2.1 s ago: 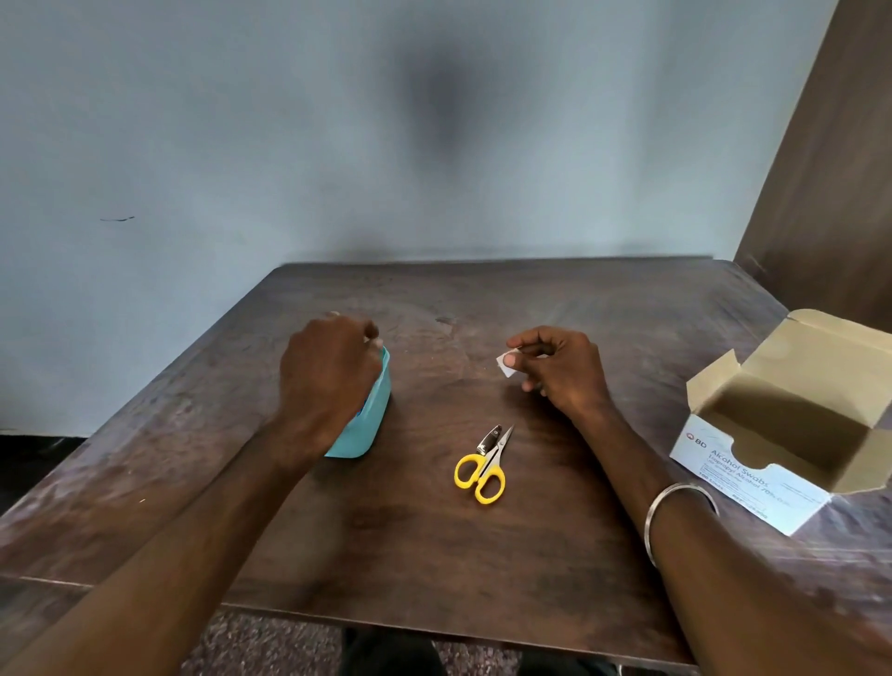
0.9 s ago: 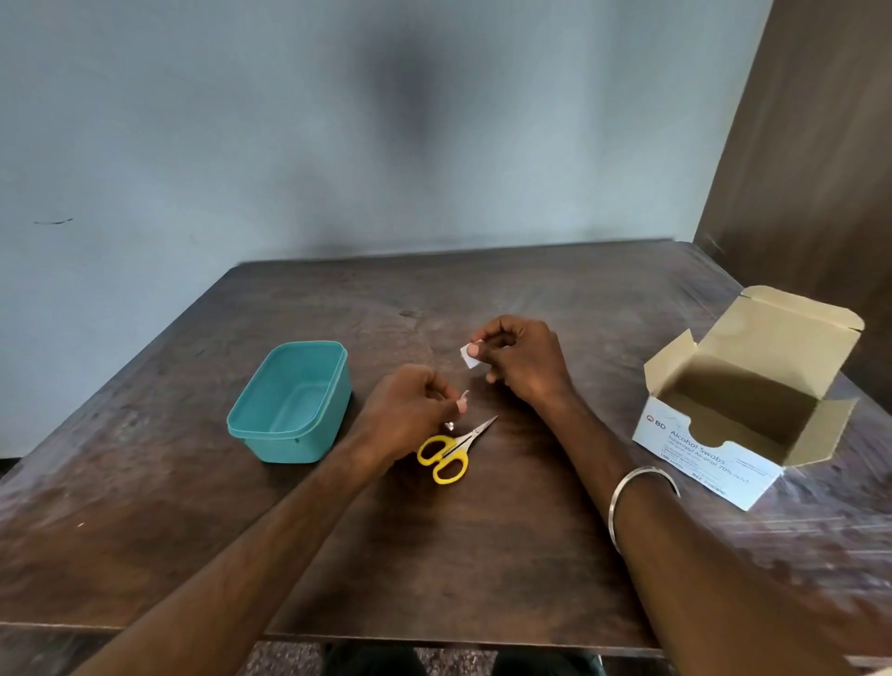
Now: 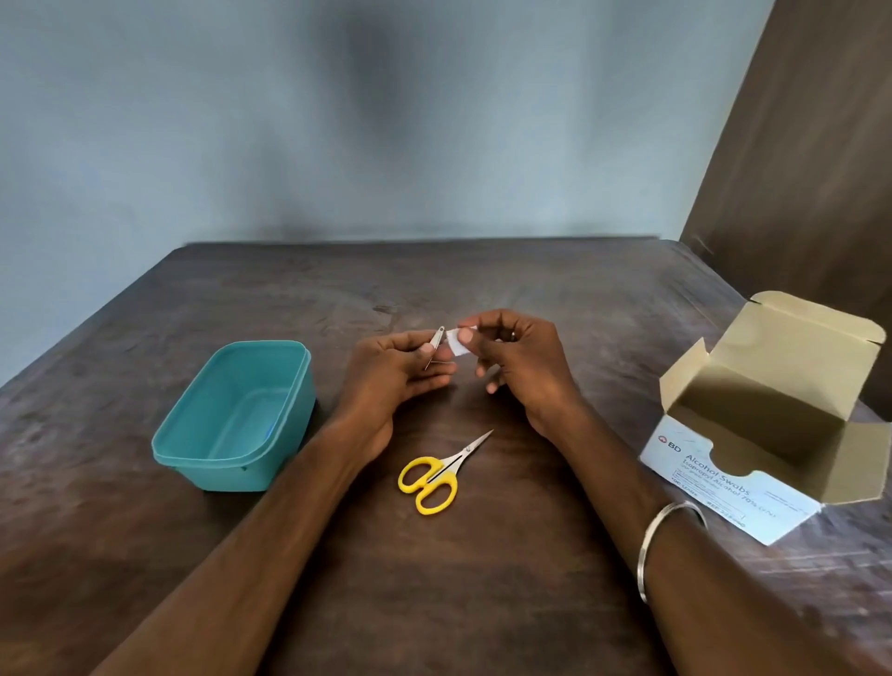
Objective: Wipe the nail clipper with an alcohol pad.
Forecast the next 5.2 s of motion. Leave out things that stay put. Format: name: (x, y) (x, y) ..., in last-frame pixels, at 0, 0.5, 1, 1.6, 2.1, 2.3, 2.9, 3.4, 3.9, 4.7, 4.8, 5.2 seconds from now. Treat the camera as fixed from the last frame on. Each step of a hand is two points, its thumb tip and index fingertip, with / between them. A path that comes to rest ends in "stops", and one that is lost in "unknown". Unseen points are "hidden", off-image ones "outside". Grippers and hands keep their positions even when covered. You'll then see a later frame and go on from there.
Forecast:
metal nail clipper: (433, 347) (449, 346) (443, 349) (437, 350) (442, 346) (438, 354) (434, 355) (434, 351) (436, 343) (447, 365) stops
white alcohol pad: (459, 342) (453, 349) (458, 345) (451, 343) (464, 336) (453, 349) (451, 356) (456, 362) (456, 341) (465, 341) stops
left hand: (428, 351)/(444, 340) (447, 358)/(445, 345) (450, 352)/(451, 328) (436, 343)/(430, 329) (443, 348)/(437, 333) (442, 352)/(444, 336) (439, 355)/(444, 336) (437, 352)/(442, 334) (440, 344)/(439, 329) (446, 351)/(459, 349) stops
right hand: (461, 332)/(461, 326) (451, 341)/(450, 336) (455, 335)/(456, 348) (451, 328)/(451, 343) (462, 327)/(460, 332) (450, 341)/(449, 343) (451, 345)/(447, 357) (458, 352)/(444, 357) (454, 334)/(454, 331) (466, 332)/(462, 341) (460, 337)/(462, 338) (470, 328)/(461, 337)

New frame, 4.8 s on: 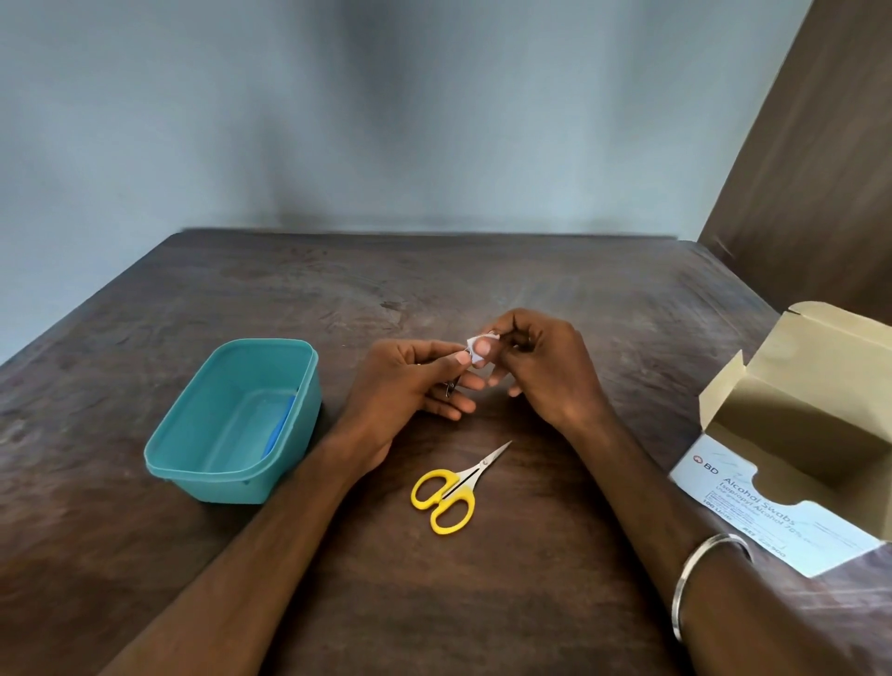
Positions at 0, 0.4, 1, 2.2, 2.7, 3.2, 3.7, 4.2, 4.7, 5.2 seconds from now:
metal nail clipper: (460, 369) (460, 369) (459, 372) (458, 346) (460, 355) (459, 350) (455, 344) (456, 349) stops
white alcohol pad: (479, 347) (485, 344) (485, 340) (464, 372) (464, 379) (461, 376) (455, 365) (457, 365) (456, 366) (461, 346)
left hand: (462, 357)/(476, 355) (465, 355)/(477, 349) (462, 360)/(472, 349) (451, 332)/(458, 332) (449, 330)/(457, 329) (446, 325)/(452, 319) (441, 337)/(451, 327) (443, 343)/(451, 331) stops
right hand: (478, 340)/(480, 341) (489, 331)/(479, 340) (490, 330)/(477, 339) (458, 363)/(456, 356) (456, 370)/(454, 359) (456, 369)/(455, 353) (456, 356)/(451, 352) (456, 358)/(450, 360) (453, 356)/(448, 361) (459, 337)/(449, 350)

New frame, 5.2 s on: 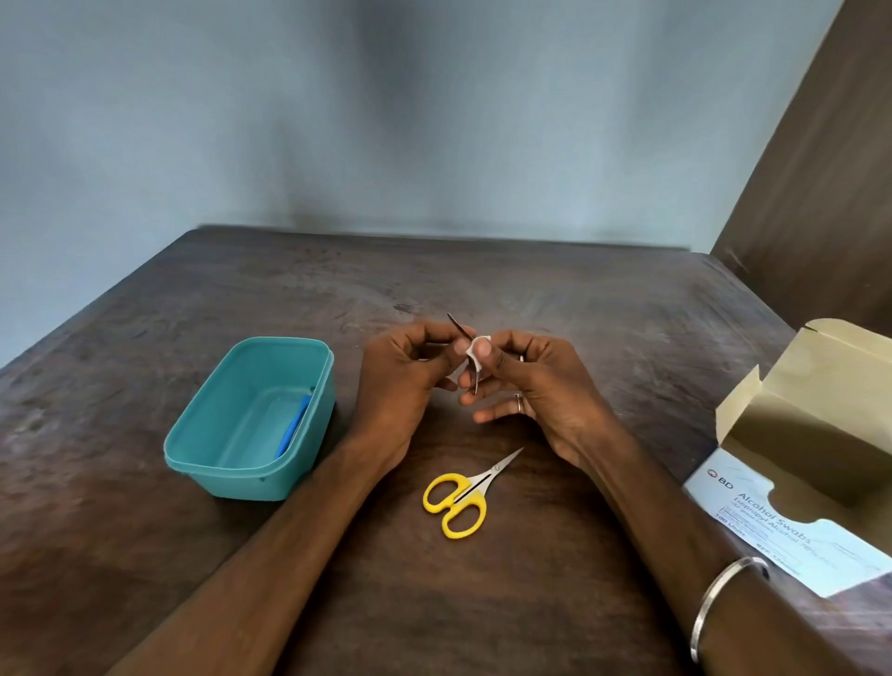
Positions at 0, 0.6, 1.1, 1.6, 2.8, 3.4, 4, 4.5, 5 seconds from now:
metal nail clipper: (471, 357) (482, 341) (486, 335) (480, 334) (468, 337) (481, 341) (480, 347) (475, 340) (483, 339)
white alcohol pad: (477, 351) (487, 343) (483, 351) (476, 364) (503, 332) (500, 335) (498, 339) stops
left hand: (461, 346)/(469, 333) (482, 366)/(483, 335) (479, 374)/(486, 330) (468, 332)/(477, 335) (462, 354)/(469, 332) (477, 357)/(483, 340) (476, 361)/(481, 348) (477, 355)/(478, 342) (478, 372)/(483, 347)
right hand: (476, 343)/(465, 355) (484, 335)/(481, 340) (481, 346)/(485, 341) (475, 357)/(484, 345) (505, 326)/(515, 319) (490, 338)/(491, 323) (491, 338)/(490, 332) (483, 340)/(487, 337) (480, 344)/(481, 343)

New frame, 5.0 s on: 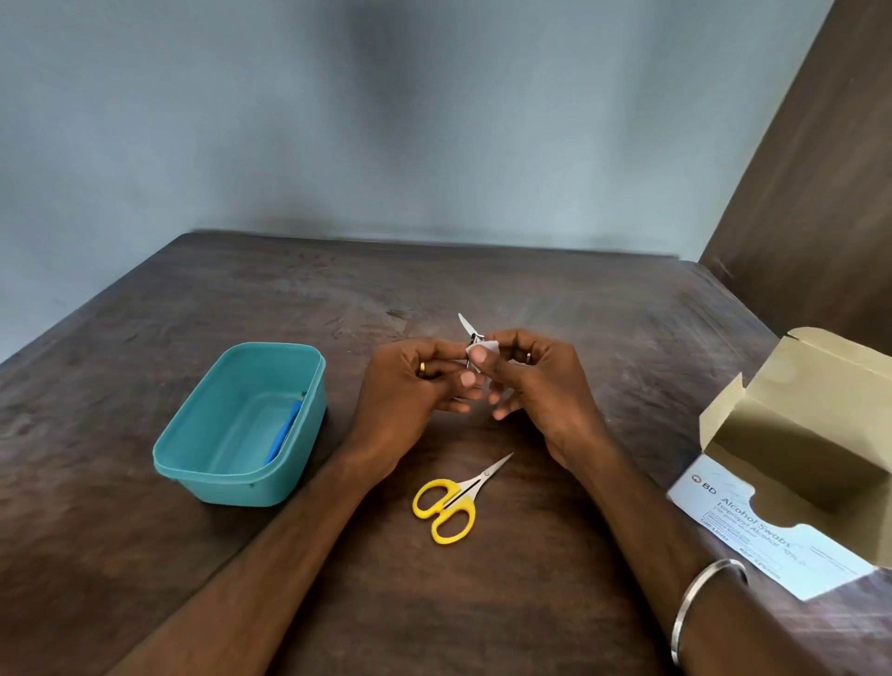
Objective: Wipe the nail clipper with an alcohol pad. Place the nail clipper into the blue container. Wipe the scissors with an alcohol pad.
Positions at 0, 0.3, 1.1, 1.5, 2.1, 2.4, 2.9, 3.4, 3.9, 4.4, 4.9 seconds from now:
metal nail clipper: (474, 346) (483, 339) (451, 372) (464, 382) (468, 387) (462, 393) (297, 360) (286, 388) (277, 414) (268, 438) (268, 438)
white alcohol pad: (484, 350) (491, 341) (477, 370) (485, 361) (490, 359) (499, 353) (489, 369) (493, 375) (489, 370) (492, 369) (483, 354)
yellow-handled scissors: (460, 496) (460, 496) (460, 496) (460, 496) (460, 496) (460, 496) (460, 496) (460, 496) (460, 496) (457, 496) (442, 402)
left hand: (469, 379)/(473, 354) (473, 367)/(475, 354) (443, 344)/(436, 335) (459, 373)/(463, 362) (469, 394)/(468, 383) (467, 390)/(462, 382) (310, 364)/(299, 360) (275, 413)/(264, 402) (374, 359)/(358, 354) (434, 476)/(441, 470) (424, 402)/(429, 405)
right hand: (471, 351)/(472, 350) (482, 337)/(478, 342) (495, 382)/(450, 357) (486, 365)/(465, 358) (479, 369)/(471, 349) (492, 358)/(487, 344) (487, 373)/(469, 362) (489, 376)/(469, 366) (484, 372)/(475, 358) (482, 373)/(475, 363) (474, 355)/(479, 355)

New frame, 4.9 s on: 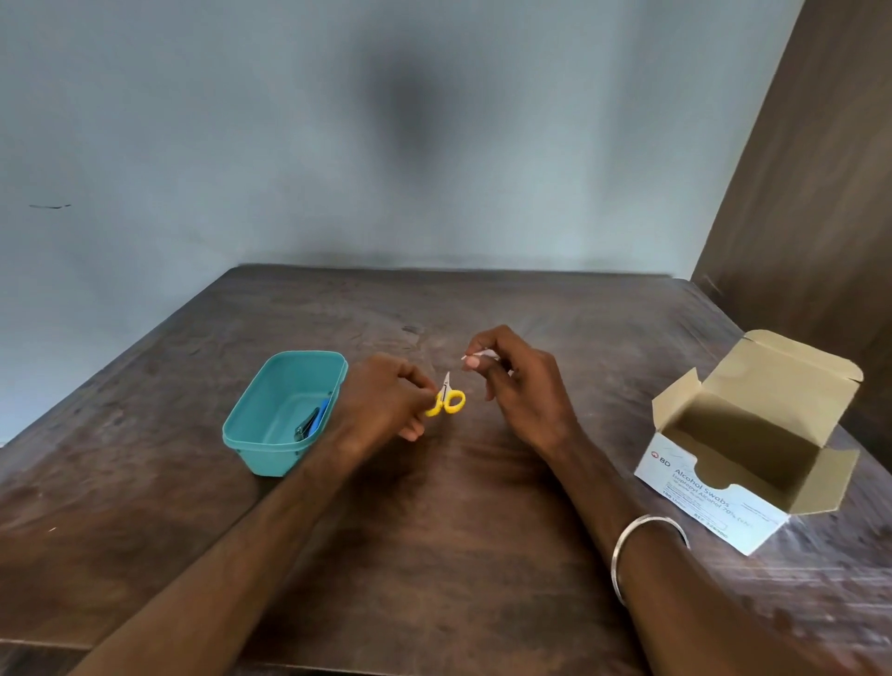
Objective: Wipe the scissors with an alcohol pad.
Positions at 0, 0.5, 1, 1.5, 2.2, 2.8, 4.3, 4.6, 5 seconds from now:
white alcohol pad: (477, 355) (504, 333) (550, 323) (529, 340) (477, 359) (463, 370) (490, 411) (492, 413) (485, 398)
yellow-handled scissors: (445, 396) (484, 384) (513, 388) (464, 374) (469, 393) (471, 397) (460, 393) stops
left hand: (430, 396)/(434, 398) (467, 374)/(476, 386) (504, 371)/(502, 376) (444, 330)/(444, 339) (460, 343)/(454, 353) (459, 341)/(453, 352) (451, 340)/(445, 346) stops
right hand: (470, 357)/(473, 356) (491, 325)/(497, 326) (535, 311)/(539, 315) (518, 331)/(519, 336) (472, 351)/(476, 352) (467, 362)/(467, 360) (489, 403)/(489, 406) (492, 404)/(490, 408) (478, 407)/(480, 402)

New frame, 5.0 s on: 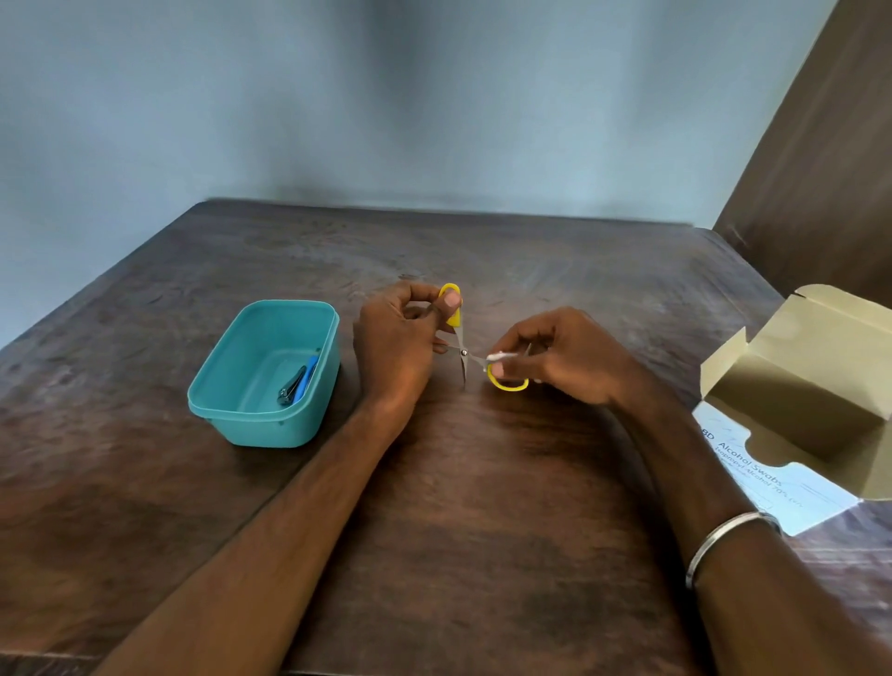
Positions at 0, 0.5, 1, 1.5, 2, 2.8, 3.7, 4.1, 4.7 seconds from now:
white alcohol pad: (499, 358) (503, 309) (506, 303) (512, 304) (512, 309) (514, 319) (545, 268) (575, 268) (489, 307)
yellow-handled scissors: (467, 350) (485, 365) (506, 359) (541, 349) (491, 295) (462, 295) (506, 324) (498, 312) (489, 324)
left hand: (455, 287)/(447, 295) (479, 316)/(483, 302) (485, 315)/(482, 293) (531, 359)/(538, 322) (497, 317)/(499, 302) (460, 282)/(452, 300) (506, 326)/(507, 329) (491, 313)/(486, 310) (483, 318)/(467, 298)
right hand: (490, 368)/(493, 363) (500, 307)/(500, 309) (501, 299)/(508, 322) (516, 290)/(509, 317) (496, 289)/(497, 329) (507, 285)/(522, 329) (556, 257)/(536, 271) (574, 269)/(572, 261) (490, 312)/(486, 296)

